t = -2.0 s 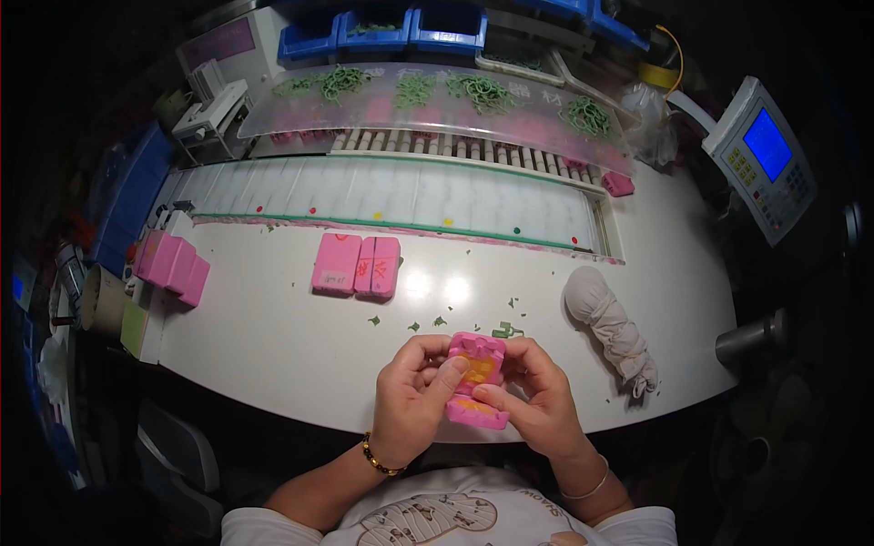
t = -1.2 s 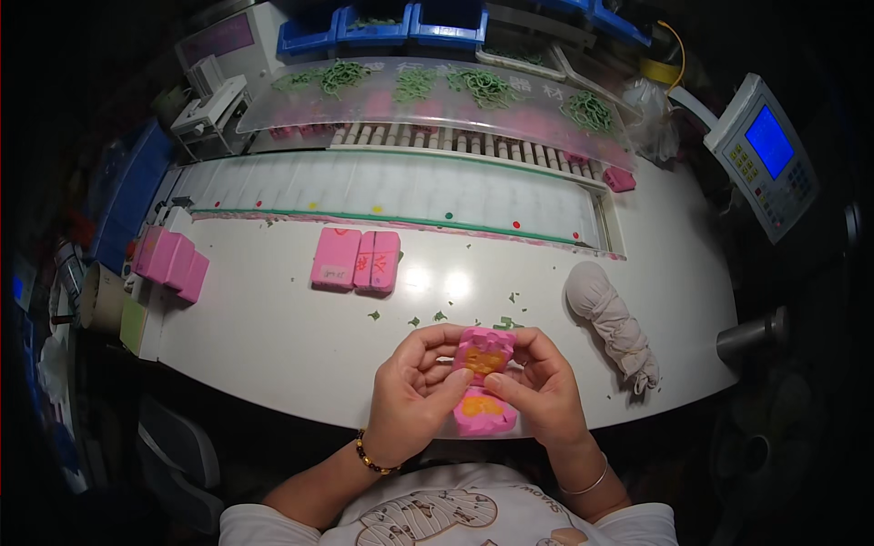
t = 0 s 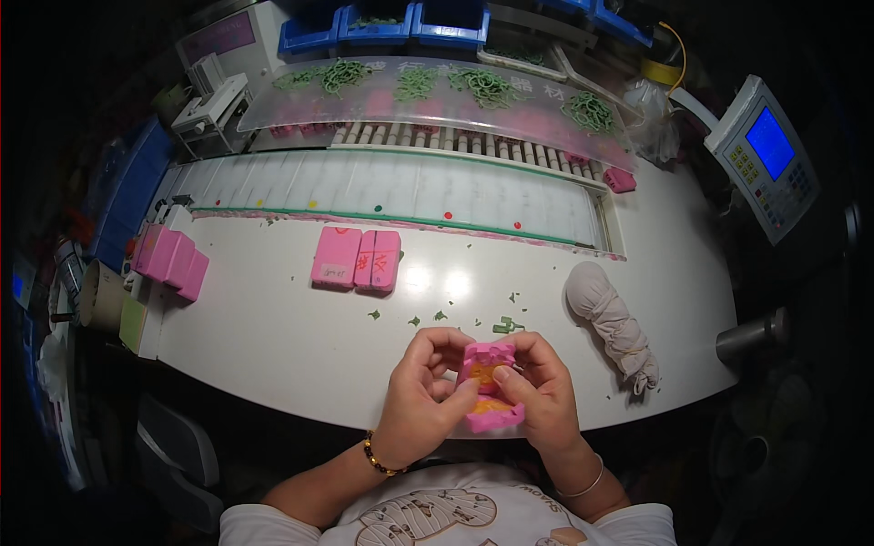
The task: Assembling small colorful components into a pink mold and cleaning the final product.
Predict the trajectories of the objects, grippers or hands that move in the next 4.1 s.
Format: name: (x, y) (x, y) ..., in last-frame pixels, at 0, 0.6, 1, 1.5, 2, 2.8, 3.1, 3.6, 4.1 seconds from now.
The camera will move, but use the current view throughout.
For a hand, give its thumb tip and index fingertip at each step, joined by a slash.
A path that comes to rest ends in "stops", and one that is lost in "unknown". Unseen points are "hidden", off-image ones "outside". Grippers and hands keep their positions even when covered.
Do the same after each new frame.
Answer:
pink hinged mold: (490, 386) (495, 388) (499, 389) (487, 379) (489, 380) (487, 386) (485, 389) (464, 374) (475, 382)
left hand: (476, 384)/(469, 342) (482, 382)/(476, 347) (486, 384)/(480, 348) (473, 373)/(467, 328) (473, 375)/(466, 331) (484, 391)/(473, 341) (483, 392)/(472, 345) (455, 354)/(467, 342) (472, 375)/(482, 355)
right hand: (496, 372)/(494, 348) (506, 371)/(498, 352) (512, 365)/(504, 352) (488, 381)/(492, 353) (494, 380)/(495, 352) (498, 387)/(497, 360) (496, 387)/(495, 359) (521, 355)/(496, 337) (489, 387)/(500, 360)

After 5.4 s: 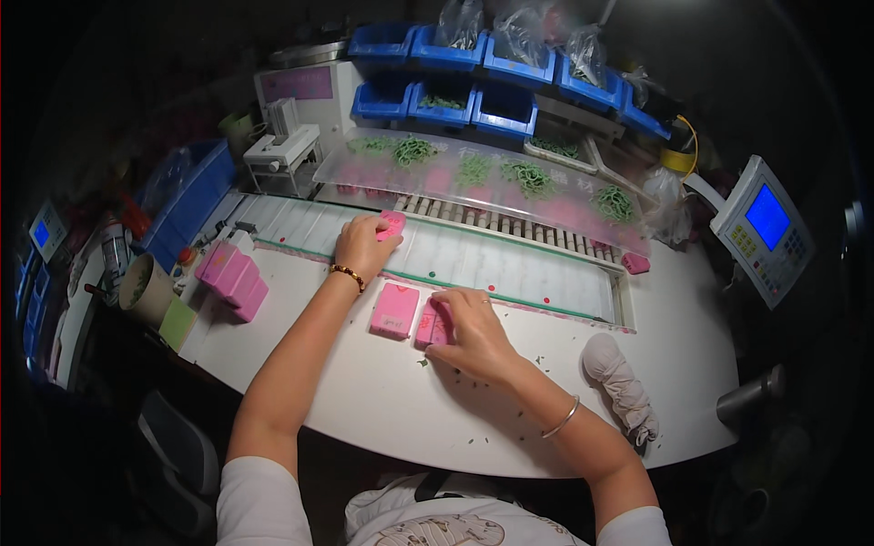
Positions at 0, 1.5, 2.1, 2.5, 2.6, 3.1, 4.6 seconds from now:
pink hinged mold: (391, 225) (346, 217) stops
pink hinged mold with red markings: (434, 325) (524, 377) (507, 386) (498, 418) (498, 420) (503, 384) (479, 423)
left hand: (394, 245)/(382, 228) (504, 399)/(503, 403) (498, 410)/(485, 379) (495, 439)/(483, 407) (492, 446)/(481, 411) (506, 417)/(485, 368) (483, 380)/(474, 399)
right hand: (433, 349)/(440, 294) (522, 393)/(519, 364) (521, 399)/(514, 368) (499, 438)/(502, 392) (503, 441)/(503, 395) (522, 396)/(526, 355) (502, 418)/(502, 405)

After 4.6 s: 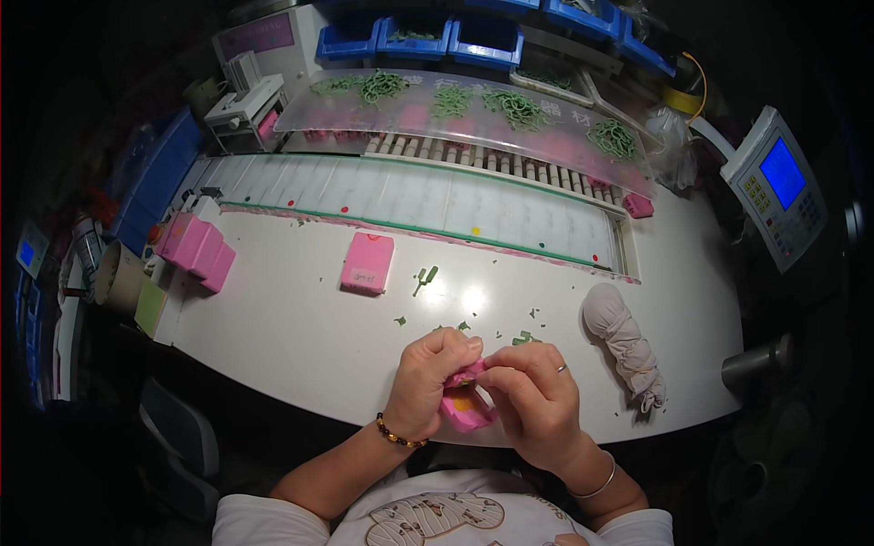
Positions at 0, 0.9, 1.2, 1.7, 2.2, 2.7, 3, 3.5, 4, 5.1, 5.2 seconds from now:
pink hinged mold with red markings: (466, 396) (460, 379) (457, 371) (465, 396) (467, 388) (475, 391) (464, 386) (473, 389) (469, 384) (478, 393) (478, 393)
pink and yellow mold insert strip: hidden (457, 387) (511, 336) (496, 365) (497, 343) (497, 339) (489, 337) (498, 367) (495, 367) (506, 362) (508, 359)
small green molded sprig: hidden (457, 390) (520, 342) (499, 353) (505, 335) (525, 326) (512, 339) (497, 357) (494, 358) (498, 351) (500, 349)
left hand: (470, 342)/(461, 364) (448, 319)/(462, 343) (445, 307)/(465, 334) (485, 352)/(482, 345) (469, 329)/(470, 329) (465, 326)/(472, 329) (469, 332)/(472, 316) (482, 358)/(478, 347) (468, 345)/(471, 333) (483, 353)/(482, 346) (483, 352)/(481, 345)
right hand: (493, 387)/(493, 373) (477, 397)/(482, 393) (528, 347)/(542, 334) (516, 349)/(517, 340) (534, 338)/(529, 338) (553, 326)/(535, 329) (539, 330)/(521, 337) (514, 347)/(507, 348) (515, 347)/(508, 350) (520, 341)/(510, 346) (524, 339)/(512, 344)

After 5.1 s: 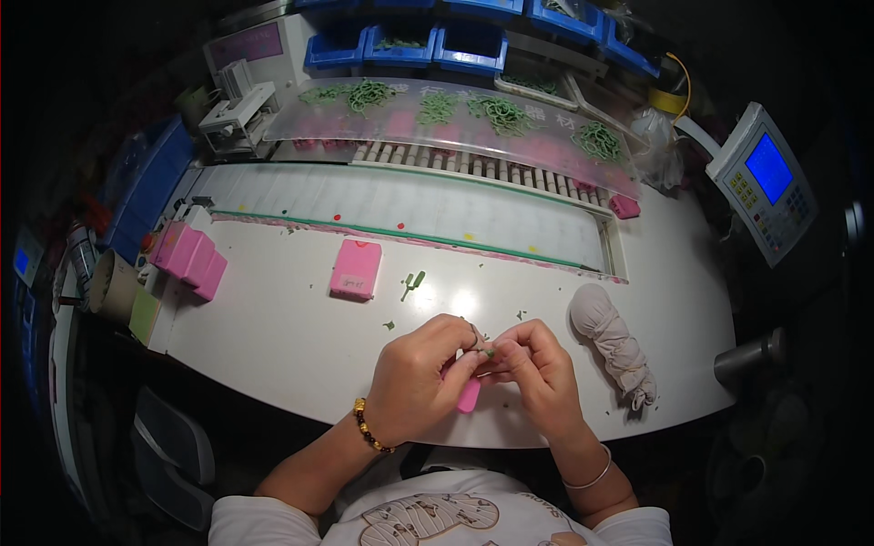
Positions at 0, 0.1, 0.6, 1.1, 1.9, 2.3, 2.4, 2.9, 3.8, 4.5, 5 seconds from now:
pink hinged mold with red markings: (467, 394) (468, 394) (445, 385) (448, 394) (465, 399) (445, 386) (446, 389) (452, 396) (461, 402) stops
pink and yellow mold insert strip: (494, 363) (496, 360) (494, 353) (497, 390) (491, 379) stops
small green molded sprig: (486, 352) (488, 350) (464, 330) (469, 339) (480, 352) (499, 339) (498, 338) (494, 340) (488, 340) (486, 333) (472, 345)
left hand: (471, 355)/(470, 348) (472, 353)/(468, 347) (454, 328)/(460, 328) (463, 334)/(470, 341) (476, 361)/(468, 356) (440, 324)/(455, 319) (441, 328)/(456, 324) (452, 340)/(467, 338) (457, 334)/(477, 346) (465, 340)/(479, 351) (472, 353)/(469, 349)
right hand: (508, 342)/(498, 347) (511, 340)/(500, 345) (529, 333)/(519, 343) (499, 364)/(495, 366) (497, 351)/(496, 345) (522, 327)/(516, 326) (523, 326)/(515, 325) (520, 330)/(510, 327) (514, 332)/(506, 328) (514, 327)/(503, 324) (501, 344)/(495, 335)

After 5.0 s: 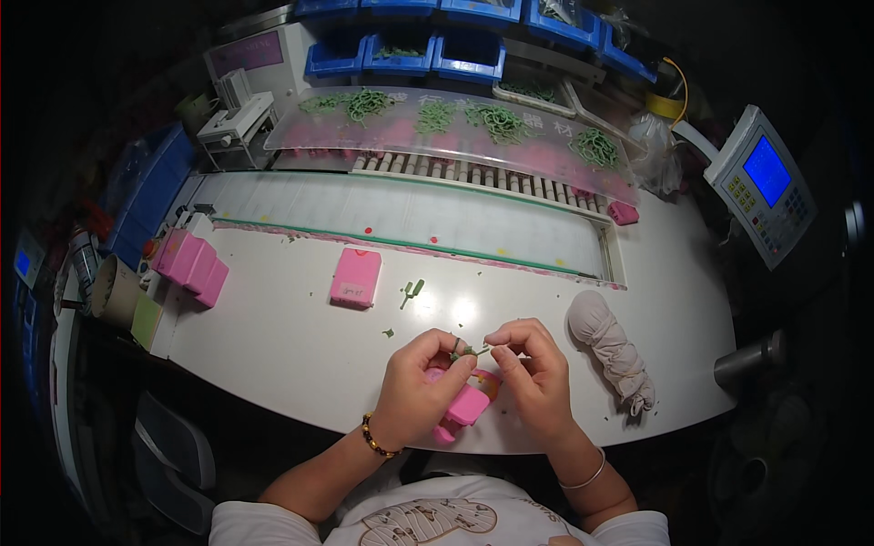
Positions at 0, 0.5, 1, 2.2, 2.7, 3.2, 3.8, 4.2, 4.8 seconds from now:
pink hinged mold with red markings: (462, 407) (461, 401) (470, 399) (248, 304) (480, 345) (437, 353) (463, 369) (447, 315) (402, 341)
white cloth powder pouch: (610, 348) (610, 348) (610, 348) (610, 348) (610, 348) (610, 348) (490, 355) (471, 376) (509, 373)
left hand: (471, 360)/(468, 357) (465, 363)/(462, 357) (466, 370)/(466, 363) (217, 232)/(248, 246) (457, 309)/(498, 326) (424, 294)/(475, 320) (437, 304)/(489, 327) (396, 298)/(450, 280) (333, 312)/(404, 269)
right hand: (498, 351)/(493, 342) (492, 361)/(495, 351) (508, 348)/(511, 351) (488, 380)/(486, 353) (493, 381)/(478, 356) (573, 359)/(574, 321) (524, 381)/(490, 352) (514, 403)/(472, 373) (529, 404)/(494, 374)

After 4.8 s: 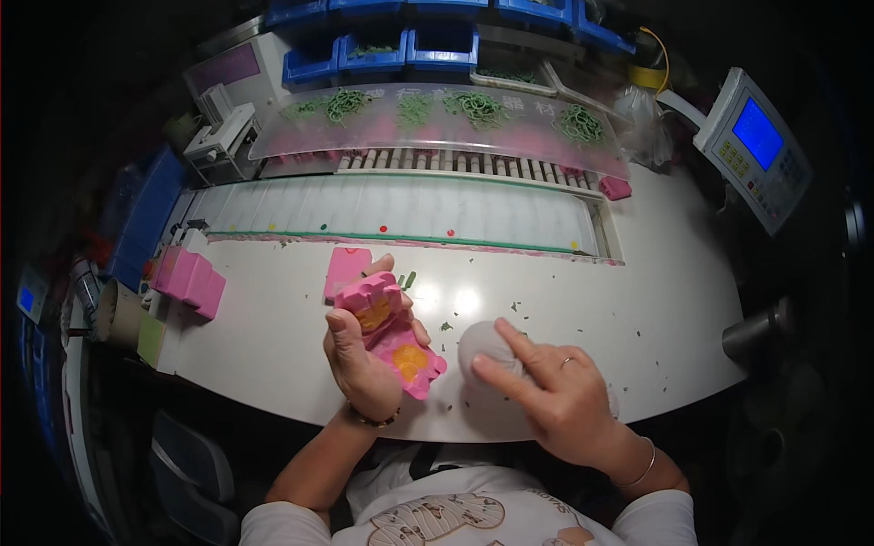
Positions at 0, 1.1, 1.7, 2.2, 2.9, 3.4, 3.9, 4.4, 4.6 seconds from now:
pink hinged mold with red markings: (391, 334) (422, 364) (447, 368) (461, 379) (466, 380) (468, 387) (470, 396) (496, 361) (494, 366)
white cloth powder pouch: (503, 359) (587, 344) stops
pink and yellow mold insert strip: hidden (580, 312) (545, 322) (464, 354) (480, 362) (470, 358) (475, 370) (496, 356) (492, 360)
left hand: (319, 312)/(389, 263) (379, 309)/(441, 316) (412, 311)/(469, 326) (422, 325)/(474, 340) (433, 329)/(478, 345) (431, 331)/(484, 349) (437, 337)/(490, 354) (470, 353)/(470, 336) (474, 358)/(476, 344)
right hand: (528, 389)/(488, 361) (587, 296)/(578, 275) (558, 314)/(553, 281) (468, 365)/(472, 327) (497, 360)/(504, 346) (485, 362)/(495, 346) (488, 365)/(485, 344) (508, 350)/(510, 335) (505, 356)/(508, 340)

